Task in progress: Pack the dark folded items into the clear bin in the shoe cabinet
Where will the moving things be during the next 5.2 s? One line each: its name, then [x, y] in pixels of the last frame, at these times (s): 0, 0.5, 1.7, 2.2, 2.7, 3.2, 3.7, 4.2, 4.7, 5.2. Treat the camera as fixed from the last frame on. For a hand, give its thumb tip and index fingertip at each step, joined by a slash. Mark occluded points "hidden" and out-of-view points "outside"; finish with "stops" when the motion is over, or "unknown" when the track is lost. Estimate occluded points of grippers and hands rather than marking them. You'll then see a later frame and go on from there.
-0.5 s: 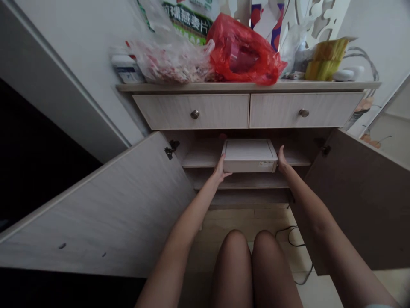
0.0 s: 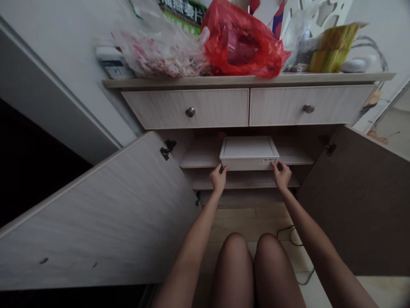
white plastic drawer housing: [249, 153] [248, 144] stops
light wood cabinet door: [109, 218] [109, 218] [109, 218] [109, 218] [133, 211] [155, 205] [206, 180] [208, 174] [206, 170] [205, 169]
light wood cabinet door: [356, 204] [356, 204] [356, 204] [356, 204] [343, 199] [331, 195] [295, 175] [289, 170] stops
left hand: [229, 167]/[226, 163] [229, 154]/[229, 153] [228, 147]/[228, 150] [218, 174]/[221, 174] unknown
right hand: [273, 162]/[275, 162] [269, 147]/[269, 151] [265, 141]/[266, 145] [294, 181]/[297, 179] unknown

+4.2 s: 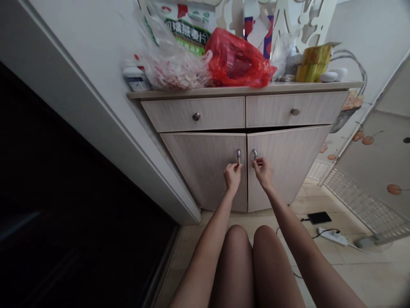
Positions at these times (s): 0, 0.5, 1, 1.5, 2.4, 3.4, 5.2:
light wood cabinet door: [210, 171] [209, 168] [208, 167] [208, 170] [209, 168] [209, 179] [136, 204]
light wood cabinet door: [283, 167] [283, 164] [282, 164] [284, 167] [282, 166] [289, 171] [347, 190]
left hand: [240, 165]/[241, 166] [241, 159]/[242, 160] [243, 158]/[242, 159] [231, 167]/[228, 153] [244, 153]/[241, 149] [229, 179]/[231, 177] [89, 271]/[69, 259]
right hand: [254, 158]/[255, 163] [251, 153]/[252, 157] [250, 151]/[252, 156] [268, 170]/[268, 151] [251, 155]/[253, 153] [270, 178]/[270, 179] unknown

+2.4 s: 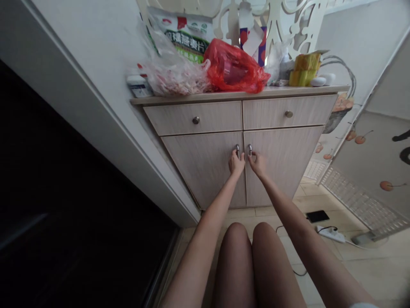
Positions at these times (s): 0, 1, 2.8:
light wood cabinet door: [208, 169] [208, 180] [138, 206]
light wood cabinet door: [279, 166] [286, 171] [342, 188]
left hand: [241, 155]/[238, 151] [227, 179]/[229, 178] [97, 267]/[78, 257]
right hand: [249, 156]/[250, 154] [266, 177]/[266, 178] unknown

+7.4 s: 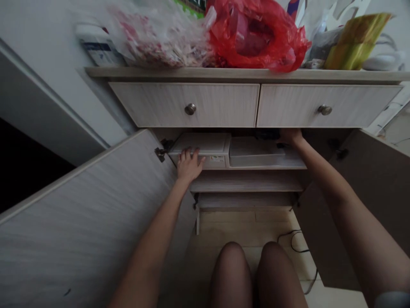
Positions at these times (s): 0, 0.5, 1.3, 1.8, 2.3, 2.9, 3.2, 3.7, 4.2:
light wood cabinet door: [102, 222] [102, 222] [102, 222] [102, 222] [118, 225] [204, 188] [210, 181] [208, 177] [207, 174]
light wood cabinet door: [365, 201] [365, 201] [365, 201] [365, 201] [354, 201] [329, 199] [307, 189] [301, 181] [298, 177]
navy patterned folded umbrella: [269, 135] [290, 153] [289, 152] [289, 152] [289, 152] hidden hidden hidden hidden
dark blue folded umbrella: [269, 133] [299, 152] [300, 151] [300, 151] [300, 151] hidden hidden hidden hidden
black patterned folded umbrella: [269, 130] [311, 154] [311, 152] [311, 152] [311, 152] hidden hidden hidden hidden
left hand: [202, 158]/[198, 149] [203, 158]/[198, 149] [203, 157]/[198, 150] [140, 252]/[108, 233] outside [220, 212]/[223, 210] [243, 181]/[244, 180] [247, 168]/[247, 168] [247, 162]/[247, 162]
right hand: [275, 137]/[280, 124] [292, 146]/[305, 143] [292, 161]/[292, 154] unknown

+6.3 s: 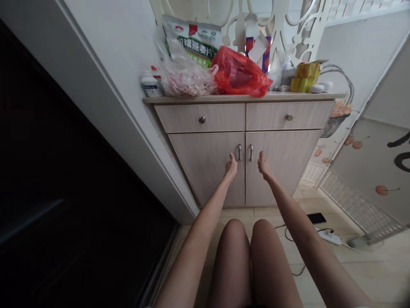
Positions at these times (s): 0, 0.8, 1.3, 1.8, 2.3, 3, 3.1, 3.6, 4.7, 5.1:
clear plastic bin: [249, 153] [249, 153] [249, 153] [249, 153] [249, 153] [249, 153] [249, 153] [249, 153] [253, 154] [255, 188]
light wood cabinet door: [211, 169] [211, 169] [211, 174] [204, 184] [187, 194] [156, 200] [153, 200] [141, 196] stops
light wood cabinet door: [279, 167] [279, 167] [281, 172] [293, 176] [304, 187] [336, 194] [340, 194] [347, 191] stops
left hand: [232, 153]/[237, 168] [240, 158]/[241, 160] [232, 174]/[234, 174] [213, 192]/[214, 192] [179, 213]/[180, 211] [125, 228]/[123, 236] [120, 228]/[119, 235] [157, 211]/[158, 202] [234, 161]/[235, 163] [228, 205]/[233, 207]

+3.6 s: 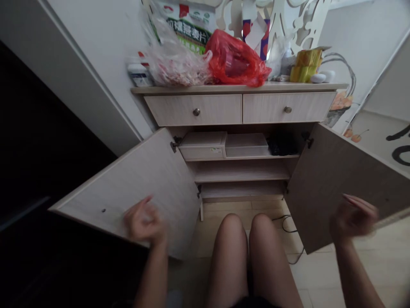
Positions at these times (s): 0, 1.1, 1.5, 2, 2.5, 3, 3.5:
clear plastic bin: [246, 145] [250, 148] [252, 183] [250, 214] [250, 212] stops
navy patterned folded umbrella: [274, 144] [274, 144] [274, 144] [274, 144] [274, 144] [272, 142] [261, 173]
left hand: [149, 207]/[151, 198] [231, 156]/[232, 157] [224, 200]/[230, 202] [223, 232]/[227, 228] [222, 222]/[223, 216] stops
right hand: [329, 193]/[327, 185] [272, 153]/[271, 155] [287, 199]/[279, 198] [284, 227]/[275, 229] [278, 159]/[278, 156] [274, 153]/[275, 150] [282, 182]/[279, 176]

